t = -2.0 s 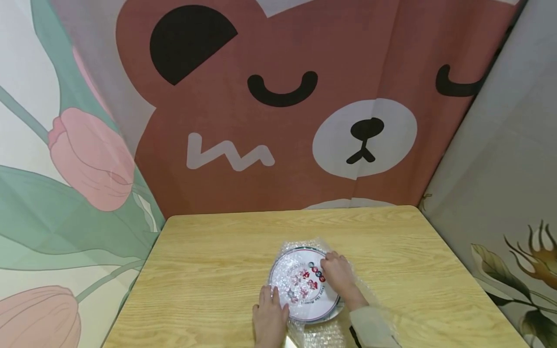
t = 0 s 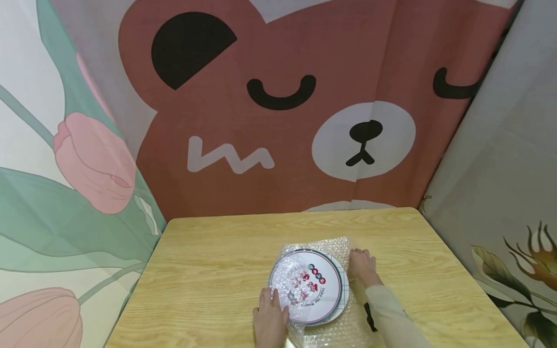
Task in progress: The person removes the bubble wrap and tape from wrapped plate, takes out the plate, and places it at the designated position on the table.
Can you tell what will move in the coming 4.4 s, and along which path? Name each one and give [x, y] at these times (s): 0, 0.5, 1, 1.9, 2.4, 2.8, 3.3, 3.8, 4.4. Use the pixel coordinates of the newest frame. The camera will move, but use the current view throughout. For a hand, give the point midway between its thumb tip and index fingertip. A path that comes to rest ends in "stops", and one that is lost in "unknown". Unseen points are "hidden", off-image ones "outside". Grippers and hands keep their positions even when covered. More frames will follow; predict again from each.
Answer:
right hand: [355, 262] [355, 263] [370, 263] [385, 302] [388, 309] [388, 315] [391, 311] [343, 294] [333, 300]

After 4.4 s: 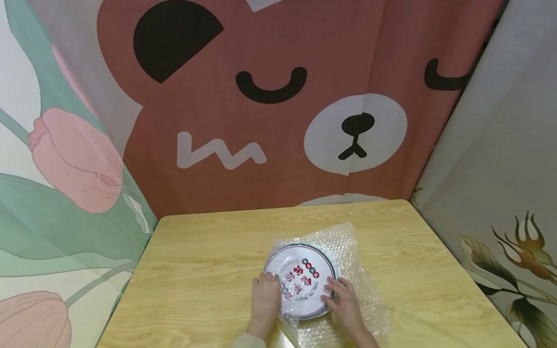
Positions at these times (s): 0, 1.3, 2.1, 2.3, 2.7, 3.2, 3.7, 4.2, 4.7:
left hand: [278, 287] [288, 278] [282, 271] [281, 270] [275, 268] [268, 264] [266, 261] [265, 273] [262, 275]

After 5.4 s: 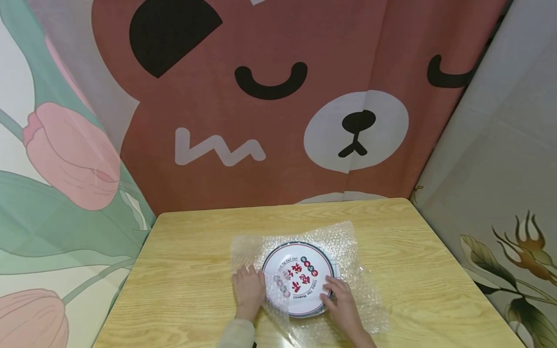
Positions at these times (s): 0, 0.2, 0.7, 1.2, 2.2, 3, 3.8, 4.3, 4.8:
left hand: [258, 271] [256, 270] [257, 274] [259, 270] [286, 279] [283, 284] [279, 287] [277, 289] [274, 292]

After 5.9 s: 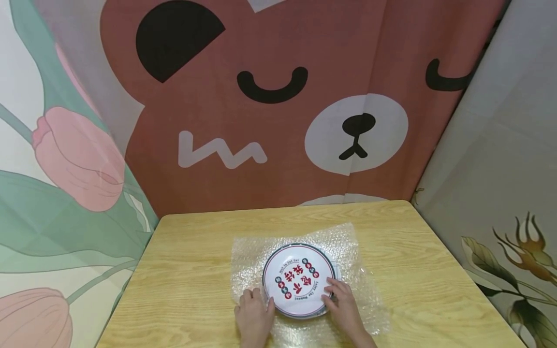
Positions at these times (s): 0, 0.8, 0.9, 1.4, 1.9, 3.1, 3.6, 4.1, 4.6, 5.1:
left hand: [268, 298] [262, 303] [261, 305] [250, 311] [243, 323] [256, 312] [268, 312] [267, 317] stops
right hand: [326, 295] [325, 296] [326, 295] [326, 295] [326, 295] [326, 295] [326, 295] [326, 294] [337, 280] [336, 282]

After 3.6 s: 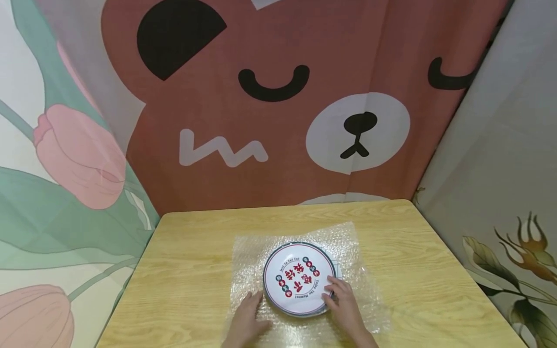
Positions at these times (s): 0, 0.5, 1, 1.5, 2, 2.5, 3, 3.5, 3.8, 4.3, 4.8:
right hand: [326, 294] [327, 293] [337, 279] [336, 281] [334, 283] [335, 283] [335, 283] [332, 283] [333, 283] [335, 282] [339, 278]

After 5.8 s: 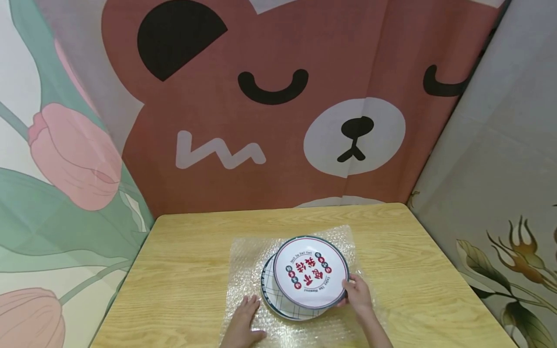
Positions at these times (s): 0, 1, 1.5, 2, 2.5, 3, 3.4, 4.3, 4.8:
white plate with red characters: [311, 272] [324, 271] [334, 270] [346, 268] [356, 269] [367, 270] [376, 272] [400, 278] [405, 281]
right hand: [347, 280] [362, 281] [372, 282] [384, 284] [396, 287] [407, 291] [415, 297] [431, 308] [430, 315]

